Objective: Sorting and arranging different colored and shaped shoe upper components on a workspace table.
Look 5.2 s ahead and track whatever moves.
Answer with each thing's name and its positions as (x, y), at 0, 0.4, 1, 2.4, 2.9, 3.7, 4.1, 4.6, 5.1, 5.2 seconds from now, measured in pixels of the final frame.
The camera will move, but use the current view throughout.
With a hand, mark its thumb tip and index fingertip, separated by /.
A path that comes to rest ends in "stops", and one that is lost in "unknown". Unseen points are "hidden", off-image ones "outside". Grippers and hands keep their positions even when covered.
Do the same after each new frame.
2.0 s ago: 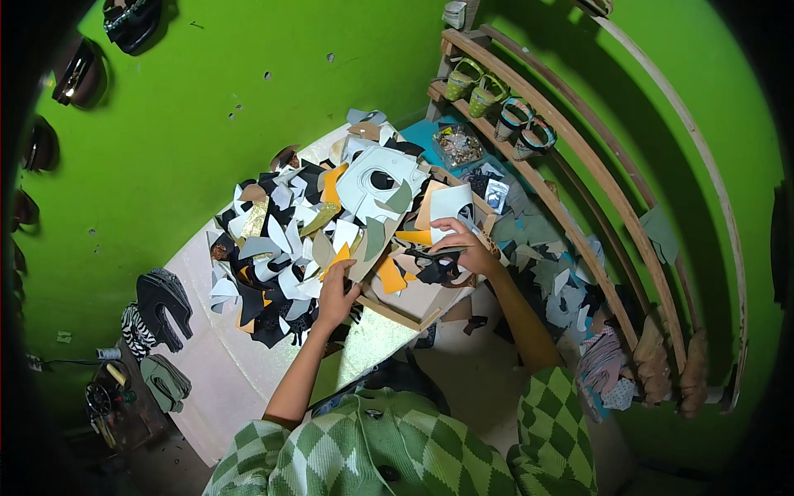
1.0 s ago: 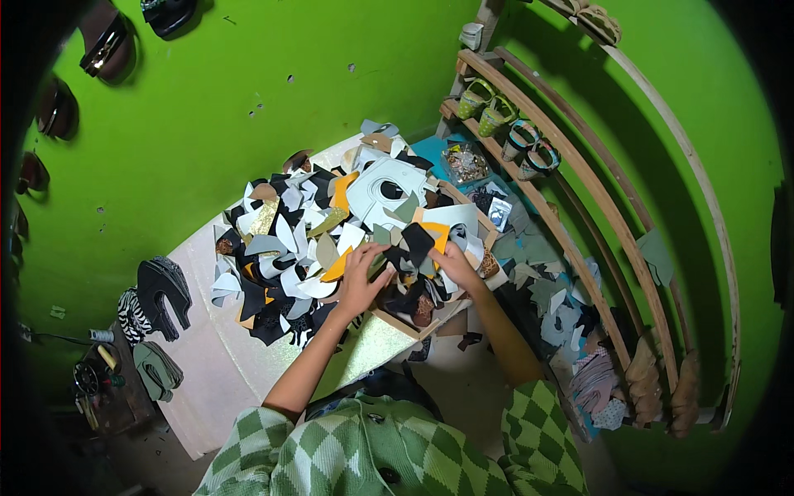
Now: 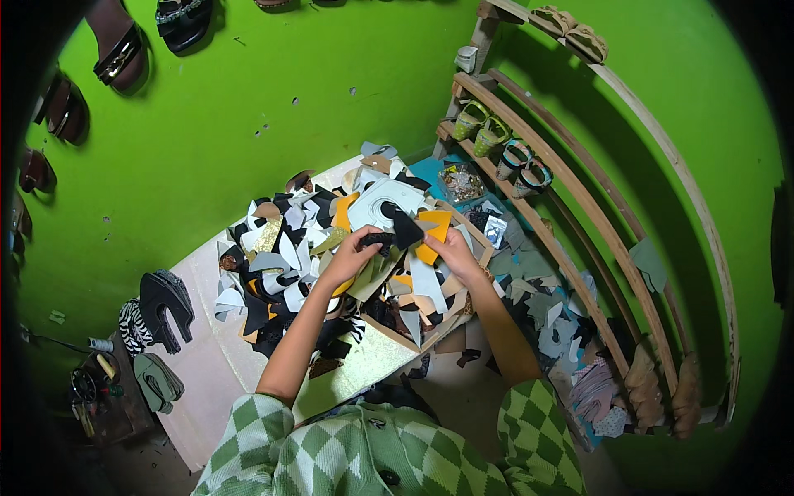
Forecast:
grey U-shaped shoe upper: hidden hidden hidden (285, 282) (282, 283) (253, 324) (239, 369) (237, 384) stops
black leather piece: (402, 231) (363, 248) hidden hidden hidden hidden hidden hidden hidden hidden
beige U-shaped shoe upper: hidden (399, 231) (385, 240) (383, 255) stops
left hand: (381, 247)/(384, 239) (345, 250)/(353, 245) (332, 249)/(332, 251) (284, 342)/(280, 327) (284, 332)/(270, 315) (235, 316)/(252, 313) (240, 346)/(251, 339) (236, 376)/(235, 364) (251, 399)/(239, 382) (251, 400)/(239, 384)
right hand: (423, 237)/(418, 231) (421, 258)/(428, 252) (408, 292)/(402, 274) (403, 262)/(405, 243) (307, 287)/(302, 272) (268, 313)/(262, 308) (258, 365)/(248, 362) (258, 384)/(255, 375) (273, 384)/(260, 374) (270, 382)/(259, 372)

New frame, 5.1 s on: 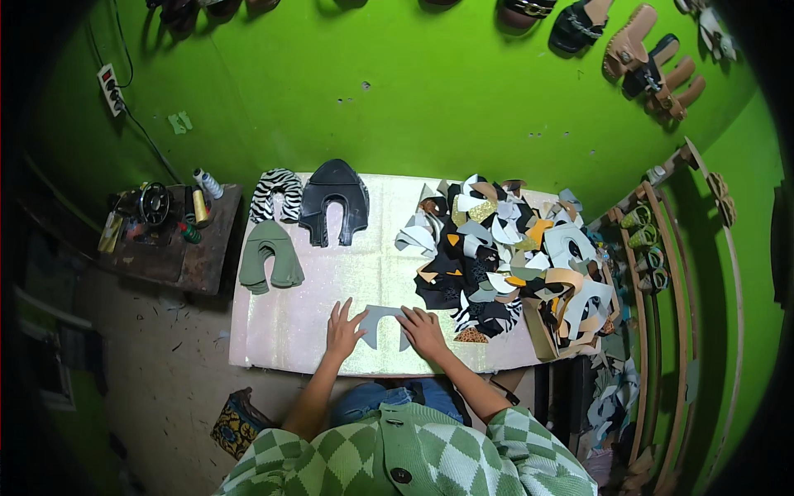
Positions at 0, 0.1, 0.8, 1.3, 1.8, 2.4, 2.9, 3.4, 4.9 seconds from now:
white toe cap piece: hidden hidden (445, 219) (461, 242) (467, 268) (399, 298) (389, 305) stops
left hand: (364, 332)/(366, 311) (364, 333)/(364, 312) (364, 301)/(360, 287) (375, 294)/(372, 283) (401, 292)/(400, 281) (386, 302)/(383, 299) (371, 310)/(363, 304) (369, 312)/(360, 305) (386, 331)/(379, 310)
right hand: (405, 330)/(400, 314) (405, 326)/(400, 313) (438, 245)/(446, 234) (469, 254)/(472, 251) (473, 271)/(472, 265) (409, 306)/(414, 310) (403, 314)/(409, 313) (403, 314)/(410, 315) (417, 323)/(402, 310)

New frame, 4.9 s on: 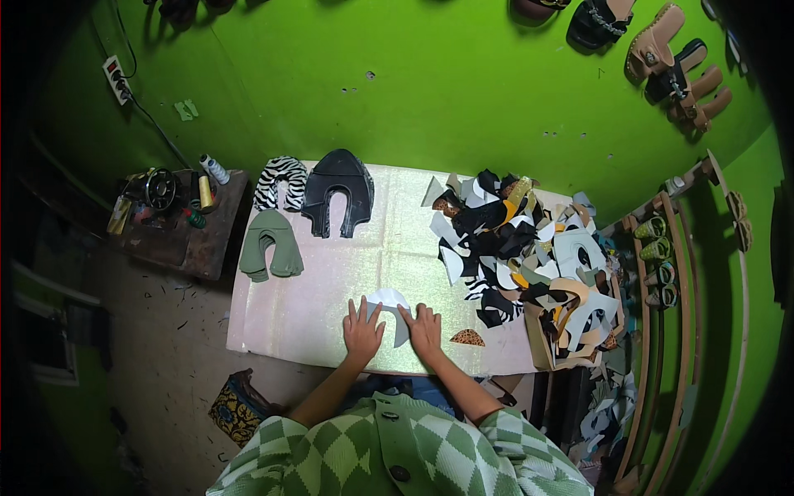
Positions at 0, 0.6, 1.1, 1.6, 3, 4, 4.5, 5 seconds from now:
grey U-shaped shoe upper: (388, 311) (391, 310) (388, 310) (357, 293) (336, 267) stops
white toe cap piece: (388, 296) (389, 297) (388, 299) (359, 283) (340, 259) stops
grey U-shaped shoe upper: hidden hidden hidden hidden hidden (454, 208) (456, 213) (426, 219)
left hand: (384, 324)/(379, 303) (377, 300)/(361, 291) (371, 306)/(362, 304) (343, 289)/(333, 287) (341, 284)/(337, 269) (443, 204)/(444, 198) (440, 201)/(440, 195) (429, 199)/(428, 196)
right hand: (415, 320)/(402, 304) (405, 309)/(416, 304) (403, 311)/(410, 308) (382, 292)/(385, 291) (461, 253)/(464, 244) (458, 226)/(462, 216) (482, 229)/(484, 228) (507, 245)/(509, 240)

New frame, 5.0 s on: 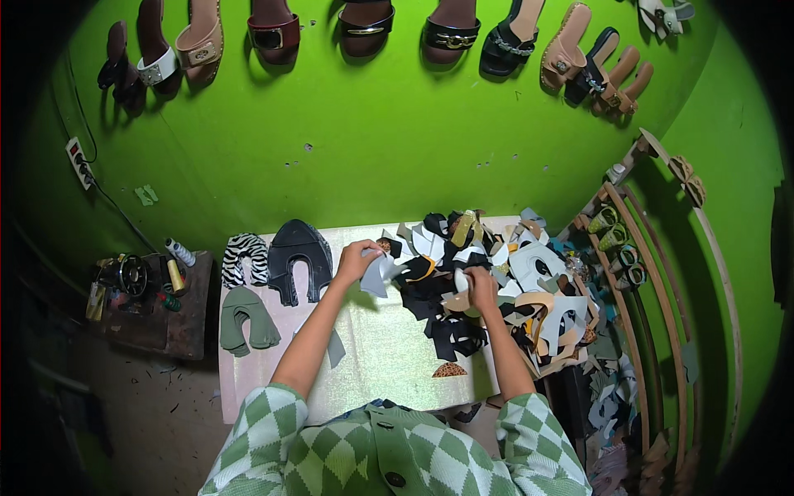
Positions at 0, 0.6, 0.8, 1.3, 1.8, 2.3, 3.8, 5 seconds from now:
grey U-shaped shoe upper: (380, 272) (379, 327) (377, 335) (383, 343) stops
tan toe cap piece: hidden (415, 302) (415, 302) (413, 302) (429, 289) (390, 324) (403, 294) hidden
left hand: (379, 252)/(378, 250) (380, 317)/(380, 315) (367, 330)/(366, 329) (365, 332)/(367, 323) (391, 332)/(399, 316) (382, 320)/(384, 314) (365, 291)/(360, 277) (356, 283)/(355, 281)
right hand: (462, 276)/(463, 271) (390, 330)/(392, 322) (392, 340)/(394, 336) (415, 309)/(424, 304) (438, 290)/(437, 289) (397, 328)/(397, 313) (409, 304)/(427, 294) (397, 293)/(396, 296)

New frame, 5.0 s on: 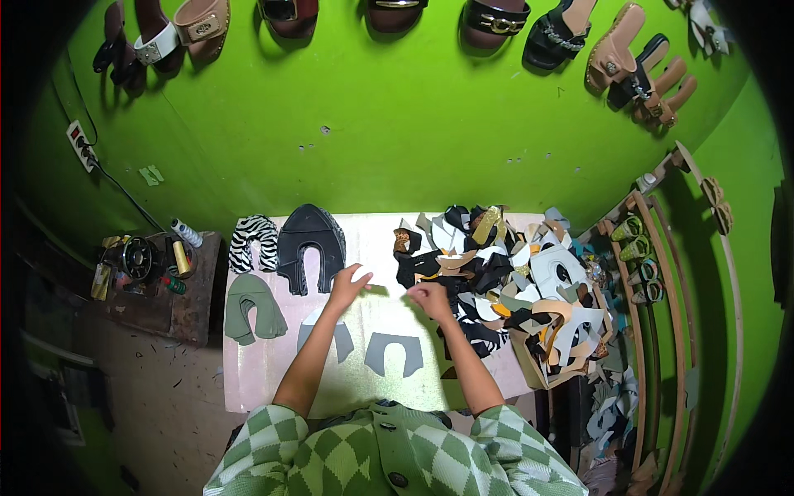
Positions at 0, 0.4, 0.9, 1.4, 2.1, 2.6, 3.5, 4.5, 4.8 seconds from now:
white toe cap piece: (378, 277) (392, 292) (389, 318) (397, 324) stops
left hand: (373, 276)/(372, 273) (388, 294)/(388, 289) (378, 321)/(377, 318) (389, 325)/(388, 321) (380, 331)/(376, 328) (377, 332)/(371, 327) (377, 334)/(370, 327) (378, 348)/(386, 333) (373, 350)/(380, 332)
right hand: (415, 290)/(413, 292) (430, 299)/(435, 292) (415, 325)/(414, 327) (409, 333)/(408, 327) (413, 334)/(416, 335) (413, 335)/(418, 334) (413, 336)/(419, 335) (409, 350)/(398, 334) (429, 351)/(418, 336)

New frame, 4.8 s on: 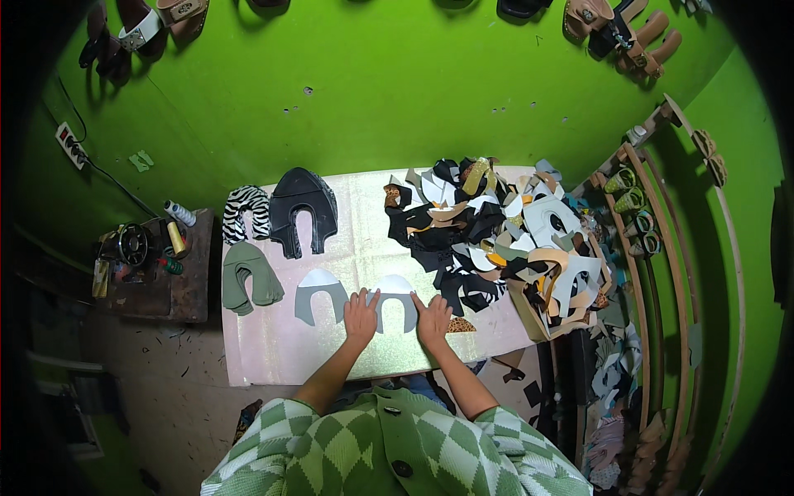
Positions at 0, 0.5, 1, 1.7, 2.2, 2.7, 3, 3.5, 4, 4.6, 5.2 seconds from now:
grey U-shaped shoe upper: (395, 298) (394, 297) (390, 297) (322, 291) (317, 290) (326, 290) stops
white toe cap piece: (395, 284) (394, 284) (391, 284) (322, 278) stops
left hand: (370, 310)/(376, 291) (373, 295)/(364, 288) (375, 289)/(370, 289) (309, 286)/(305, 287) (310, 292)/(301, 282) (336, 306)/(325, 282) (337, 305)/(327, 281) (360, 288)/(355, 269) (463, 255)/(467, 232) (457, 255)/(461, 241) (443, 235)/(438, 215)
right hand: (427, 307)/(414, 292) (420, 294)/(425, 289) (409, 291)/(415, 289) (345, 284)/(349, 282) (344, 288)/(345, 280) (368, 278)/(367, 278) (425, 260)/(424, 259) (443, 280)/(445, 263) (490, 279)/(493, 264) (492, 225)/(493, 218) (491, 214)/(492, 210)

